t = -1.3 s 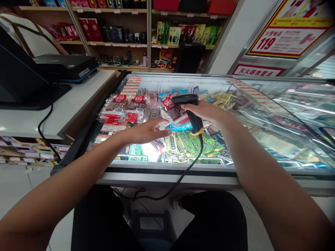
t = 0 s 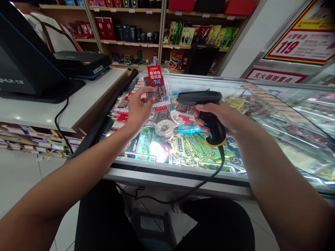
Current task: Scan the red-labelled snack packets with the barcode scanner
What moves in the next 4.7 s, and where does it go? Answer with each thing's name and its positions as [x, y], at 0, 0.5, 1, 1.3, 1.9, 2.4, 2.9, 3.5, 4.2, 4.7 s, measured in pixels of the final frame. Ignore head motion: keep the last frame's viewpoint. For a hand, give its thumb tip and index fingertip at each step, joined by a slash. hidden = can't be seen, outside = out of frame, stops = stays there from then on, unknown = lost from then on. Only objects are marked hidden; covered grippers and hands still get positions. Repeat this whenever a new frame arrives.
black barcode scanner: [206, 112] [206, 110] [208, 107] [208, 107] [207, 110] [217, 100] [203, 112] [206, 112] stops
red-labelled snack packet: [158, 86] [149, 104] [151, 104] [149, 103] [147, 106] stops
red-labelled snack packet: [185, 111] [185, 111] [187, 110] [186, 110] [184, 109] [181, 101] [164, 87] [165, 88] [127, 100] [133, 101]
left hand: [154, 98]/[155, 90] [144, 102]/[146, 97] [160, 123]/[163, 115] [161, 124]/[166, 116] [183, 129]/[183, 123] [177, 115]/[176, 108] [159, 101]/[160, 97] [159, 100]/[160, 95] [124, 94]/[120, 94] [140, 99]/[132, 92]
right hand: [192, 108]/[198, 115] [192, 106]/[196, 112] [196, 102]/[197, 106] [199, 102]/[200, 107] [195, 104]/[195, 106] [206, 99]/[199, 93] [192, 113]/[191, 111] [193, 114]/[197, 114] [192, 112]/[195, 112] [196, 109]/[198, 110]

